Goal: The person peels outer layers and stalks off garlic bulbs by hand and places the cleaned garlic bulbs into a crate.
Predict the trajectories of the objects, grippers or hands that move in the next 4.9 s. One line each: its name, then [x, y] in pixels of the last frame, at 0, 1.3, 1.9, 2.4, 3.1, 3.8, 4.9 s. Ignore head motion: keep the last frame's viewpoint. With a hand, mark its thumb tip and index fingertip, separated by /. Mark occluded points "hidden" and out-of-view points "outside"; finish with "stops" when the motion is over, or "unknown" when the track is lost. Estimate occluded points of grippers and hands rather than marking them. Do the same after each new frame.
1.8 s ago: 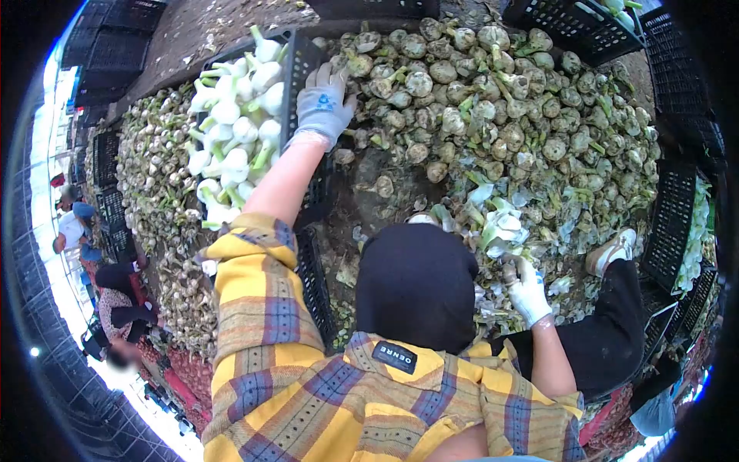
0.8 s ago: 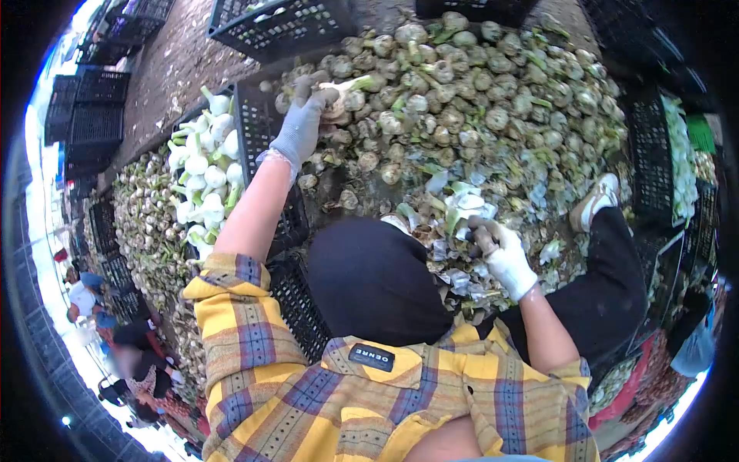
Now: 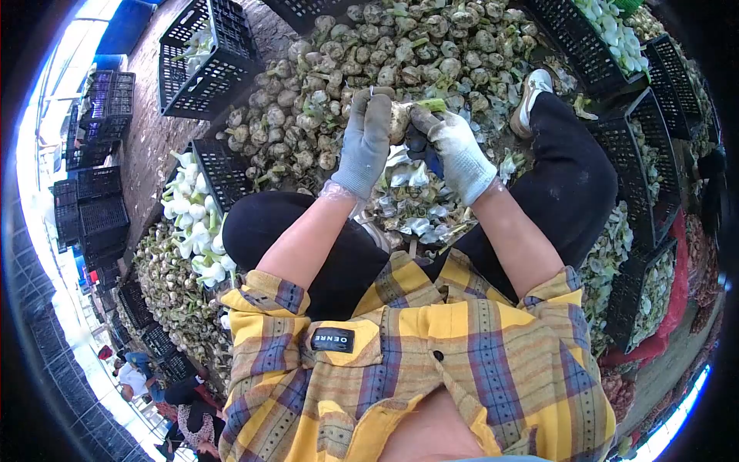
garlic bulb with long green stalk: [396, 118] [399, 125] [397, 132] [397, 121] [377, 127] [385, 135] [391, 136]
left hand: [382, 99]/[387, 92] [384, 99]/[399, 106] [380, 105]/[388, 108] [392, 111]/[396, 110] [385, 108]/[385, 107] [366, 102]/[385, 113] [380, 104]/[391, 108]
right hand: [414, 108]/[409, 114] [425, 115]/[418, 114] [412, 125]/[412, 115] [425, 121]/[424, 111] [417, 128]/[415, 119] [405, 127]/[404, 131] [416, 128]/[406, 131]

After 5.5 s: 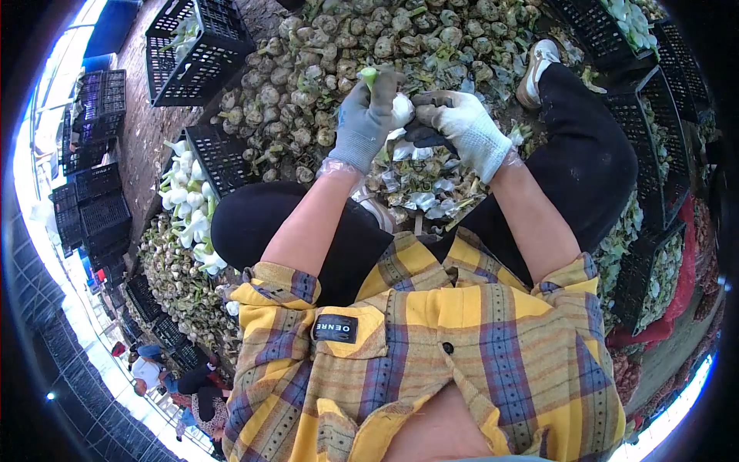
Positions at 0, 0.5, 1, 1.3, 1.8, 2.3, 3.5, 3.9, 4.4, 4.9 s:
garlic bulb with long green stalk: [398, 110] [402, 104] [394, 101] [387, 95] [398, 102] [386, 97] [278, 80] [172, 193] hidden hidden
left hand: [397, 82]/[400, 81] [392, 77]/[386, 73] [378, 72]/[382, 73] [370, 65]/[380, 63] [388, 76]/[392, 69] [363, 68]/[380, 66] [239, 69]/[265, 60] [185, 190]/[179, 191] [217, 201]/[200, 200] [251, 114]/[236, 103]
right hand: [414, 105]/[410, 109] [422, 104]/[424, 105] [419, 92]/[416, 96] [435, 83]/[428, 87] [417, 97]/[409, 100] [430, 93]/[425, 90] [405, 114]/[406, 90] [394, 145]/[396, 128] [392, 147]/[392, 133] [382, 129]/[382, 122]

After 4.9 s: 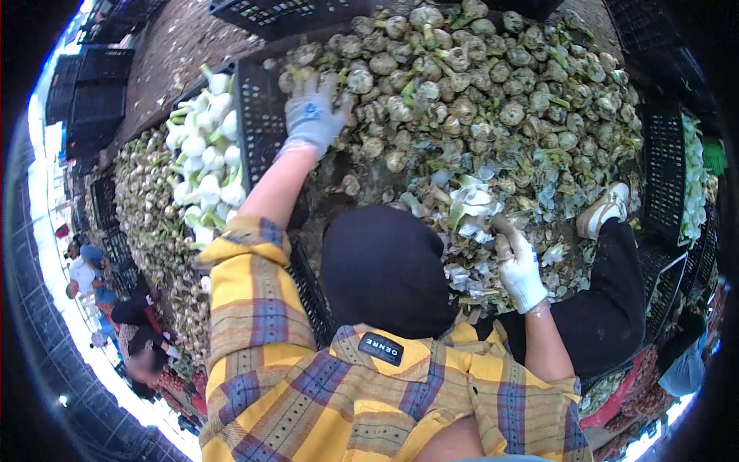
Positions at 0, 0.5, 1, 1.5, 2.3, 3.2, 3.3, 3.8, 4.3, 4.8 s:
garlic bulb with pale green stalk: hidden [364, 75] [557, 161] [574, 260] [559, 242] [562, 242] [565, 251] [554, 239] [543, 207] [549, 261]
left hand: [345, 104]/[330, 76] [376, 87]/[355, 62] [571, 147]/[570, 128] [596, 268]/[597, 245] [576, 230]/[566, 209] [580, 243]/[568, 228] [578, 238]/[571, 232] [576, 227]/[565, 218] [551, 183]/[553, 191] [586, 256]/[565, 234]
right hand: [499, 239]/[497, 223] [506, 234]/[500, 233] [569, 248]/[554, 219] [587, 256]/[572, 257] [578, 254]/[568, 244] [580, 258]/[572, 252] [585, 264]/[575, 260] [581, 262]/[574, 252] [601, 266]/[595, 253] [565, 268]/[554, 246]

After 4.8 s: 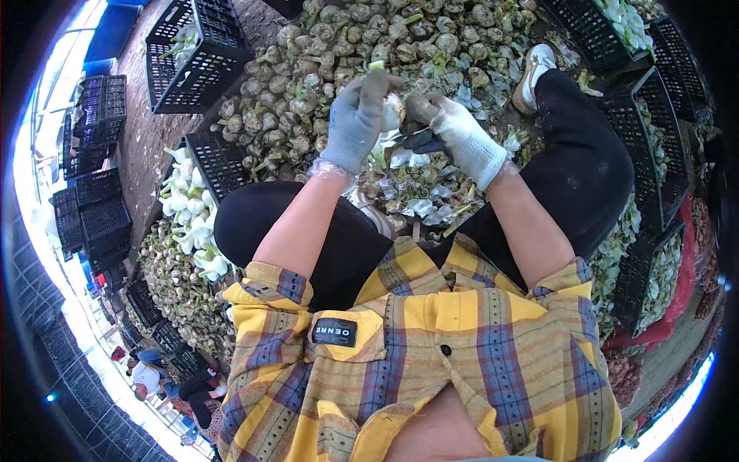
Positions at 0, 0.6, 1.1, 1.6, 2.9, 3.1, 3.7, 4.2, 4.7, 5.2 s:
garlic bulb with pale green stalk: [388, 113] [397, 114] [393, 107] [387, 98] [310, 83] [194, 140] [185, 195] hidden hidden hidden
garlic bulb with short yellowish stalk: hidden hidden hidden hidden hidden hidden hidden hidden [230, 120] [345, 71]
left hand: [376, 76]/[393, 86] [408, 93]/[401, 86] [377, 73]/[389, 73] [368, 72]/[379, 73] [275, 66]/[298, 62] [199, 137]/[189, 126] [201, 189]/[185, 187] [217, 123]/[203, 125] [227, 113]/[224, 118] [335, 65]/[333, 54]
right hand: [409, 108]/[407, 105] [418, 114]/[416, 111] [420, 97]/[412, 97] [442, 90]/[442, 87] [408, 118]/[411, 100] [399, 133]/[399, 132] [381, 158]/[387, 153] [387, 158]/[397, 153] [385, 147]/[387, 134] [362, 105]/[371, 64]

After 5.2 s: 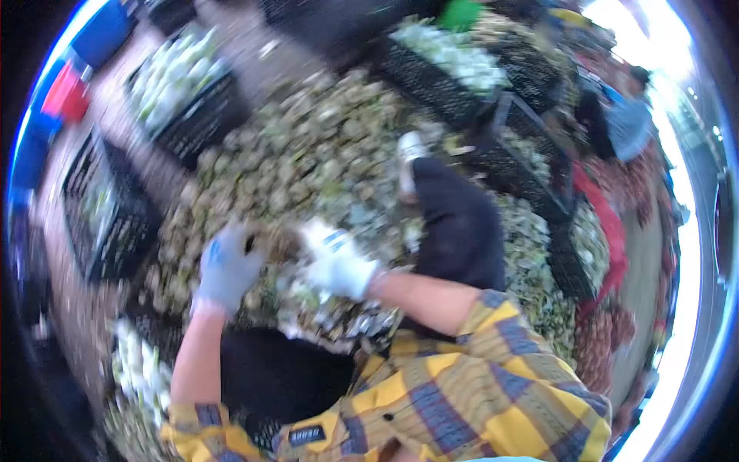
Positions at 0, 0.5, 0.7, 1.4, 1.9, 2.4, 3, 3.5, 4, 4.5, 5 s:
garlic bulb with short yellowish stalk: [275, 244] [361, 243] [357, 249] [340, 254] [334, 255] [335, 254] [331, 255] [325, 257] [313, 262] [298, 247] [311, 262]
left hand: [266, 242]/[259, 229] [369, 238]/[361, 223] [349, 245]/[334, 222] [328, 244]/[319, 223] [316, 248]/[305, 227] [330, 241]/[316, 225] [318, 243]/[324, 237] [309, 241]/[326, 235] [312, 240]/[315, 235] [275, 237]/[296, 236] [282, 242]/[307, 241]
right hand: [298, 270]/[292, 230] [373, 247]/[373, 237] [369, 239]/[367, 238] [358, 248]/[352, 239] [353, 251]/[349, 247] [349, 245]/[345, 240] [347, 243]/[342, 235] [347, 237]/[338, 234] [339, 252]/[335, 248] [368, 218]/[357, 216] [336, 264]/[342, 250]

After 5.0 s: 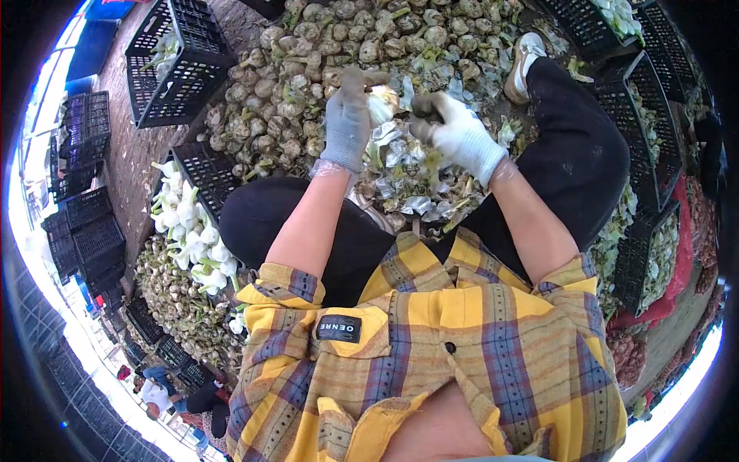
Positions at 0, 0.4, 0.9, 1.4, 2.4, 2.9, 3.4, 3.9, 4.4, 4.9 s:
garlic bulb with short yellowish stalk: [381, 105] [399, 120] [394, 115] [391, 116] [393, 113] [392, 108] [368, 99] [376, 107] [373, 100] [164, 193]
left hand: [349, 70]/[384, 83] [403, 95]/[410, 99] [395, 92]/[397, 86] [374, 80]/[396, 94] [379, 81]/[390, 92] [379, 82]/[393, 85] [351, 80]/[368, 75] [358, 84]/[378, 81] [352, 82]/[364, 77] [159, 193]/[154, 188]
right hand: [411, 117]/[423, 106] [412, 109]/[419, 119] [424, 106]/[430, 95] [409, 98]/[410, 109] [420, 104]/[425, 93] [410, 105]/[414, 97] [435, 90]/[428, 85] [399, 121]/[399, 103] [380, 160]/[376, 152] [393, 162]/[396, 149]

